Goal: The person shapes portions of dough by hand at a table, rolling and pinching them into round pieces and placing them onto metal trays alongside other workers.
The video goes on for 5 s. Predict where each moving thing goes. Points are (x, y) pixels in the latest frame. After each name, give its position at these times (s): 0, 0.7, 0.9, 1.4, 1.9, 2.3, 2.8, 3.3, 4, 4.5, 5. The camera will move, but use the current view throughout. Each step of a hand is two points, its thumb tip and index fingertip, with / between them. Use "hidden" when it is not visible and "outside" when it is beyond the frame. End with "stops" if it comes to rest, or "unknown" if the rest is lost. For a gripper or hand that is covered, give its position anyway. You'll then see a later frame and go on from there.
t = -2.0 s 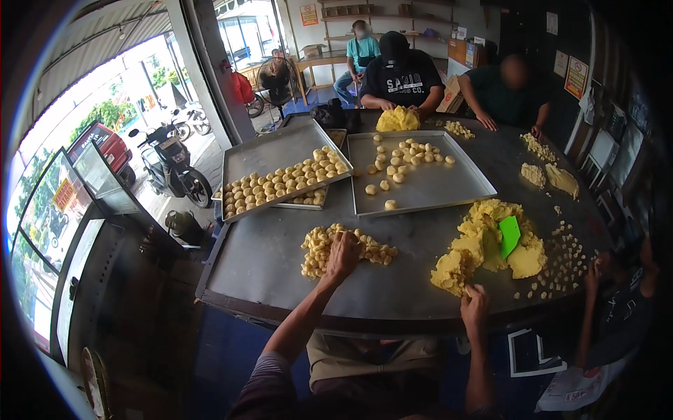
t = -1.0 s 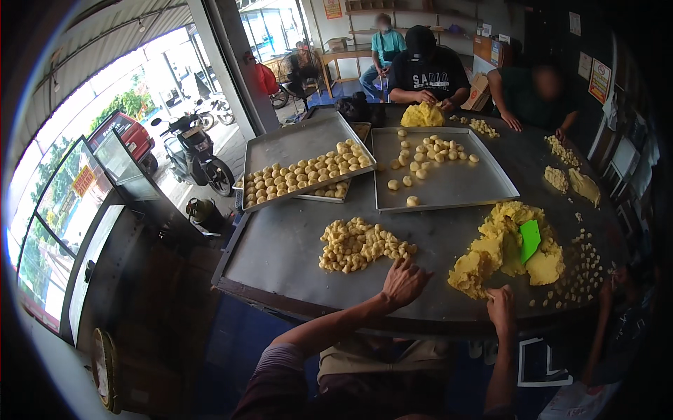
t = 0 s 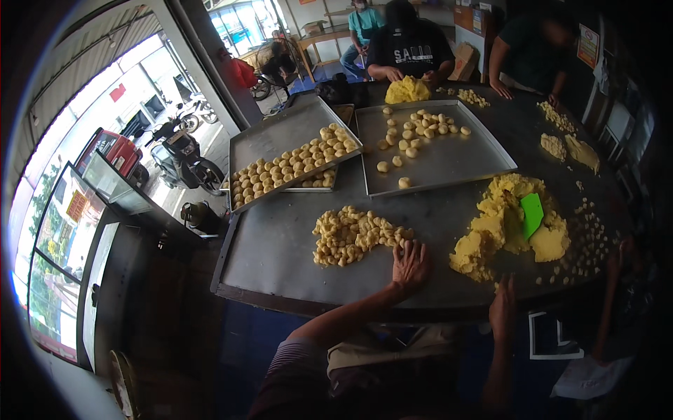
small pale dough piece: hidden (431, 274) (438, 278) (424, 281) (423, 289) (428, 291) hidden hidden hidden hidden (433, 153)
small lump of yellow filling: hidden (470, 281) (447, 278) (425, 279) (424, 287) hidden hidden hidden hidden hidden hidden
left hand: (426, 261)/(422, 247) (430, 271)/(429, 266) (437, 275)/(439, 270) (429, 293)/(423, 280) (434, 293)/(431, 284) (434, 295)/(434, 284) (439, 296)/(439, 286) (420, 256)/(430, 268) (403, 274)/(404, 268) (414, 255)/(414, 248) (406, 238)/(413, 224)
right hand: (501, 297)/(506, 275) (467, 290)/(473, 273) (449, 284)/(454, 268) (429, 290)/(429, 280) (431, 288)/(441, 270) (435, 285)/(444, 260) (435, 286)/(440, 263) (480, 268)/(481, 259) (489, 267)/(492, 260) (491, 272)/(495, 254) (488, 270)/(494, 251)

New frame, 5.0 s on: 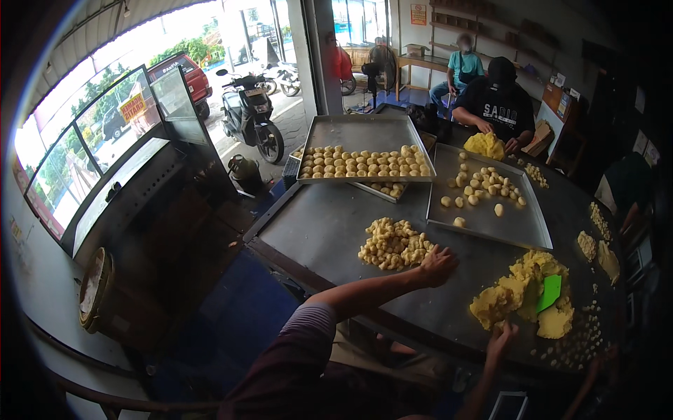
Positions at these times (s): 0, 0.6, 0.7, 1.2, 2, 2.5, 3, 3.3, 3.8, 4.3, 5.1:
small pale dough piece: hidden hidden hidden hidden hidden (447, 305) (467, 308) (459, 309) hidden hidden (456, 304)
small lump of yellow filling: hidden hidden hidden hidden hidden (471, 332) (454, 314) hidden hidden hidden hidden
left hand: (446, 271)/(456, 263) (434, 235)/(431, 230) (444, 252)/(446, 248) (458, 304)/(460, 282) (443, 294)/(445, 279) (427, 305)/(430, 297) (445, 300)/(447, 303) (442, 312)/(443, 305) (442, 322)/(444, 313) (443, 294)/(434, 306) (439, 297)/(437, 295)
right hand: (497, 330)/(509, 316) (491, 338)/(494, 326) (500, 339)/(501, 327) (500, 338)/(505, 325) (491, 356)/(499, 334) (472, 334)/(471, 327) (452, 323)/(460, 312) (441, 317)/(442, 307) (441, 314)/(453, 305) (469, 308)/(474, 295) (493, 327)/(515, 321)

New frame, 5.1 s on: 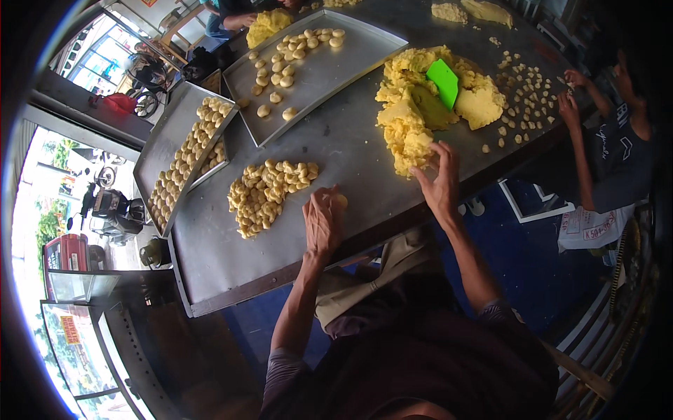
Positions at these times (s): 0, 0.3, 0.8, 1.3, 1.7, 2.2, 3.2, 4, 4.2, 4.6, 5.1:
small pale dough piece: (339, 203) (315, 158) (275, 84) stops
small pale dough piece: hidden hidden hidden (284, 172) hidden hidden hidden (359, 196) (352, 201) hidden hidden
small lump of yellow filling: hidden hidden hidden hidden hidden hidden (439, 159) (359, 194) (354, 197) hidden hidden
left hand: (334, 195)/(332, 195) (339, 160)/(333, 162) (284, 165)/(286, 143) (294, 171)/(289, 171) (332, 207)/(331, 197) (355, 178)/(338, 159) (332, 210)/(326, 202) (368, 197)/(362, 190) (365, 199)/(355, 195) (374, 206)/(367, 195) (354, 187)/(357, 195)
right hand: (416, 165)/(431, 141) (414, 159)/(426, 134) (418, 168)/(427, 147) (440, 172)/(441, 154) (435, 160)/(441, 139) (436, 176)/(436, 159) (443, 171)/(442, 153) (370, 204)/(356, 192) (362, 203)/(352, 191) (364, 204)/(355, 180) (417, 152)/(419, 133)

